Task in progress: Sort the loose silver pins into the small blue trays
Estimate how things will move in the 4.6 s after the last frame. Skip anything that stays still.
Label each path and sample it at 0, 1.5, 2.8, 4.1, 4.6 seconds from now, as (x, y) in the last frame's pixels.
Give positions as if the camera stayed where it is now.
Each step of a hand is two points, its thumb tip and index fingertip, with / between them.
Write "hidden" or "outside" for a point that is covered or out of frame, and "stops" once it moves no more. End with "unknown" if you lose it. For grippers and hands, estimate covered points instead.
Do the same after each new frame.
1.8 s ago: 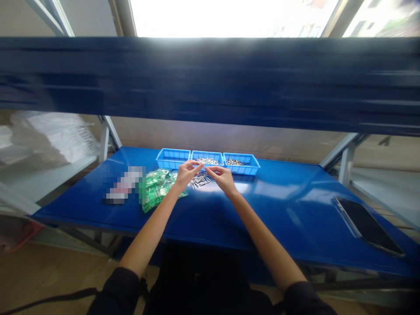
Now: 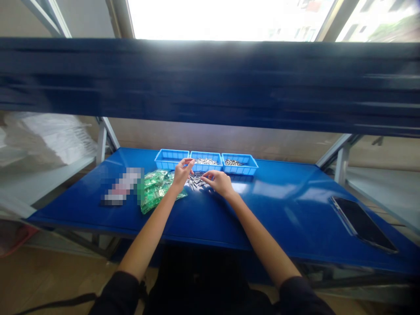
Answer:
silver pin: (201, 178) (201, 174) (202, 167) (199, 172) (205, 167)
left hand: (195, 161)/(195, 161) (217, 187)/(212, 200) (204, 167)/(203, 167) (202, 166)/(199, 167) (205, 170)/(203, 170)
right hand: (202, 177)/(204, 179) (203, 175)/(202, 176) (202, 170)/(201, 170) (200, 174)/(199, 175) (206, 167)/(204, 168)

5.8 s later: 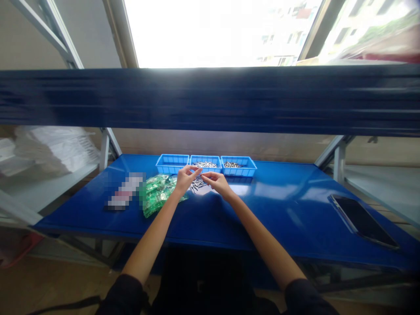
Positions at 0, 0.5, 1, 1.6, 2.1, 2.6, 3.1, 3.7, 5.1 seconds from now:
silver pin: (201, 173) (206, 170) (205, 170) (202, 172) (206, 171) (205, 172) (213, 167) (215, 166) (208, 167)
left hand: (202, 169)/(199, 170) (208, 176)/(205, 176) (203, 171)/(201, 171) (203, 170)/(200, 171) (207, 175)/(204, 175) (204, 172)/(202, 173) (201, 168)/(200, 168) (197, 165)/(198, 166) (207, 173)/(205, 173)
right hand: (202, 176)/(201, 176) (207, 170)/(205, 170) (206, 171)/(205, 171) (204, 174)/(202, 174) (207, 170)/(205, 170) (205, 174)/(204, 175) (214, 168)/(212, 167) (216, 167)/(214, 165) (209, 169)/(207, 167)

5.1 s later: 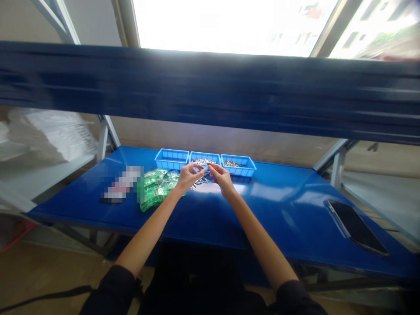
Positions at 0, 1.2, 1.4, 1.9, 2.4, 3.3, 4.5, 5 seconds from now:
silver pin: hidden (207, 179) (206, 177) (203, 168) (206, 169) (203, 168) (217, 164) (206, 166)
left hand: (205, 170)/(204, 170) (195, 161)/(195, 161) (195, 161)/(195, 162) (204, 168)/(203, 167) (207, 173)/(205, 174) (202, 168)/(200, 168) stops
right hand: (208, 167)/(206, 164) (208, 180)/(208, 180) (209, 178)/(209, 178) (203, 169)/(201, 170) (207, 166)/(205, 167) (203, 171)/(202, 173) (219, 164)/(217, 161) (207, 166)/(206, 166)

